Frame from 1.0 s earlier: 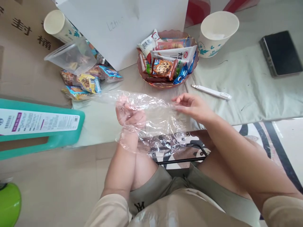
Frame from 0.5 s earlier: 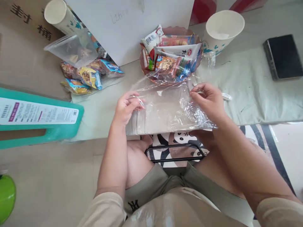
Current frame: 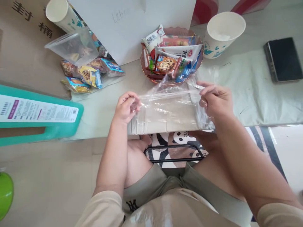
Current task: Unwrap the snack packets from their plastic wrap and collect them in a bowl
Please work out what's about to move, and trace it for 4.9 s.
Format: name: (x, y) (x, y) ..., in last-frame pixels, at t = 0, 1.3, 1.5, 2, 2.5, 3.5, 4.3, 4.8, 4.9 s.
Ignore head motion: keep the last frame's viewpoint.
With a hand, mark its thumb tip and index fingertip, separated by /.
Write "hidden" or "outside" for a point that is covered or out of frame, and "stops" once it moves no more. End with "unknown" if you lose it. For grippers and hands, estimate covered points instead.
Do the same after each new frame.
clear plastic wrap: (173, 96) (171, 130) (177, 133) (179, 103) (171, 95) (178, 112) (178, 108) (177, 105) (176, 105)
left hand: (139, 98)/(135, 99) (154, 119)/(157, 101) (155, 108)/(160, 91) (135, 95)/(165, 91) (167, 102)/(163, 100) (163, 108)/(162, 105) (166, 109)/(167, 103) (166, 111)/(164, 102) (165, 110)/(163, 99)
right hand: (196, 93)/(198, 98) (185, 106)/(184, 96) (171, 124)/(173, 123) (182, 98)/(185, 99) (177, 106)/(179, 102) (198, 100)/(194, 87) (185, 106)/(182, 103) (185, 107)/(190, 97) (184, 108)/(188, 105)

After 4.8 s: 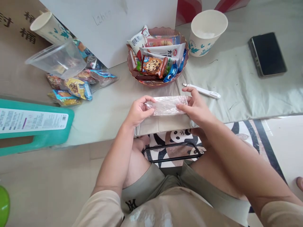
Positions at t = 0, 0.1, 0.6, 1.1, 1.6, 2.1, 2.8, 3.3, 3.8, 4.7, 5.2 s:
clear plastic wrap: (166, 105) (166, 105) (175, 107) (175, 94) (218, 23) (212, 29) (212, 29) (218, 22) (272, 56) (255, 55) (255, 55)
brown scalloped bowl of snacks: (158, 57) (158, 57) (158, 57) (158, 57) (158, 57) (158, 57) (157, 60) (168, 55) outside outside outside
white paper cup with teal print: (207, 32) (207, 32) (207, 32) (207, 32) (207, 32) (207, 32) (207, 32) (215, 28) (263, 61) (216, 43) (216, 43)
left hand: (156, 112)/(154, 103) (155, 111)/(153, 99) (177, 118)/(176, 108) (175, 99)/(165, 92) (200, 20)/(209, 20) outside/(217, 1) (144, 82)/(142, 75) (151, 77)/(152, 66) (249, 3)/outside outside outside
right hand: (174, 106)/(180, 96) (173, 108)/(178, 104) (175, 114)/(177, 116) (184, 90)/(186, 88) (259, 42)/(242, 53) (243, 44)/(237, 54) (183, 67)/(185, 60) (220, 41)/(217, 42) (278, 70)/(274, 74) unknown

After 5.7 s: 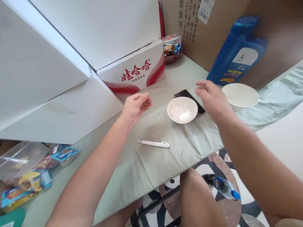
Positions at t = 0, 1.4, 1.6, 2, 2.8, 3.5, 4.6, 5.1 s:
white paper cup with teal print: (240, 96) (231, 104) (238, 99) (128, 126) (104, 140) (104, 140) (138, 125) (240, 100)
pink and blue snack packets: (64, 155) (64, 155) (64, 155) (64, 155) (63, 163) (102, 172) (102, 159) (98, 162)
clear plastic wrap: (66, 156) (66, 156) (66, 156) (66, 156) (62, 165) (102, 171) (101, 159) (98, 161)
left hand: (151, 93)/(147, 100) (67, 176)/(67, 177) (69, 169)/(71, 172) (93, 158)/(96, 162) (31, 203)/(30, 212) (74, 182)/(78, 174) (91, 165)/(90, 154) (109, 149)/(113, 138)
right hand: (193, 88)/(192, 83) (212, 113)/(215, 111) (232, 114)/(232, 117) (134, 133)/(137, 138) (66, 176)/(52, 165) (93, 181)/(99, 160) (151, 132)/(154, 131) (241, 106)/(244, 92)

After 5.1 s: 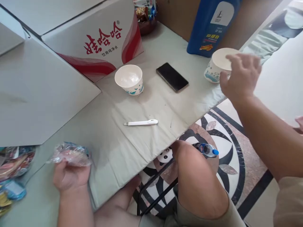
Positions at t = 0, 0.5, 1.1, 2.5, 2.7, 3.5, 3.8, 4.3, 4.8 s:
clear plastic bowl: outside outside outside (98, 103) stops
white utility knife: (141, 123) hidden hidden (97, 151) (99, 153) (134, 130) (131, 129) stops
pink and blue snack packets: (71, 156) (50, 174) (63, 166) (106, 143) (102, 142) (106, 143) (107, 142) (114, 145) (115, 144)
clear plastic wrap: (70, 154) (48, 175) (61, 168) (105, 141) (100, 140) (105, 141) (104, 141) (114, 142) (115, 144)
left hand: (81, 137)/(86, 125) (20, 190)/(22, 184) (25, 183)/(32, 182) (99, 150)/(94, 140) (86, 150)/(86, 142) (107, 150)/(90, 147) (94, 147)/(94, 150) (108, 152)/(101, 147) (81, 159)/(77, 158)
right hand: (221, 73)/(223, 59) (46, 180)/(58, 169) outside (107, 151)/(116, 157) (108, 154)/(117, 157) (126, 137)/(124, 127) (111, 154)/(100, 142) (114, 146)/(111, 144) (131, 134)/(127, 129)

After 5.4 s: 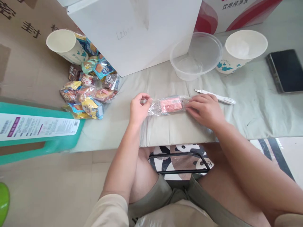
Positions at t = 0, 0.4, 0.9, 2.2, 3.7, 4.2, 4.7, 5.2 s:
pink and blue snack packets: (171, 105) (171, 106) (169, 108) (168, 110) (203, 49) (193, 65) stops
clear plastic wrap: (168, 105) (177, 103) (168, 107) (173, 110) (167, 114) (164, 114) (169, 111) (179, 98)
left hand: (149, 99)/(149, 98) (162, 102)/(162, 105) (147, 107)/(149, 102) (161, 113)/(161, 117) (150, 117)/(157, 111) (143, 111)/(139, 100) (144, 102)/(140, 96) (148, 93)/(148, 98)
right hand: (187, 107)/(185, 106) (201, 83)/(195, 83) (174, 110)/(169, 111) (185, 110)/(180, 98) (208, 45)/(219, 37) (179, 122)/(181, 97) (197, 96)/(192, 101) (228, 82)/(205, 103)

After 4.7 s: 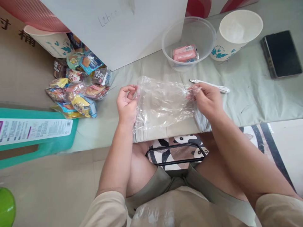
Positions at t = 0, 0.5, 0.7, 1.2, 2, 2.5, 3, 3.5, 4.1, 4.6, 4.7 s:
clear plastic wrap: (163, 104) (173, 90) (171, 95) (174, 96) (179, 99) (169, 96) (179, 128) (178, 100) (182, 99) (182, 108) (182, 107)
left hand: (138, 96)/(132, 91) (140, 86)/(141, 92) (146, 88)/(145, 90) (146, 99)/(147, 105) (126, 106)/(138, 102) (140, 102)/(136, 86) (153, 113)/(157, 99) (170, 103)/(161, 89) (178, 105)/(168, 97) (169, 94)/(170, 97) (174, 98)/(175, 101)
right hand: (191, 87)/(187, 93) (222, 70)/(199, 93) (197, 79)/(194, 98) (219, 71)/(204, 93) (234, 86)/(217, 97) (201, 96)/(210, 78) (172, 121)/(177, 119) (177, 97)/(183, 101) (180, 104)/(187, 109) (185, 98)/(190, 101) (184, 99)/(189, 102)

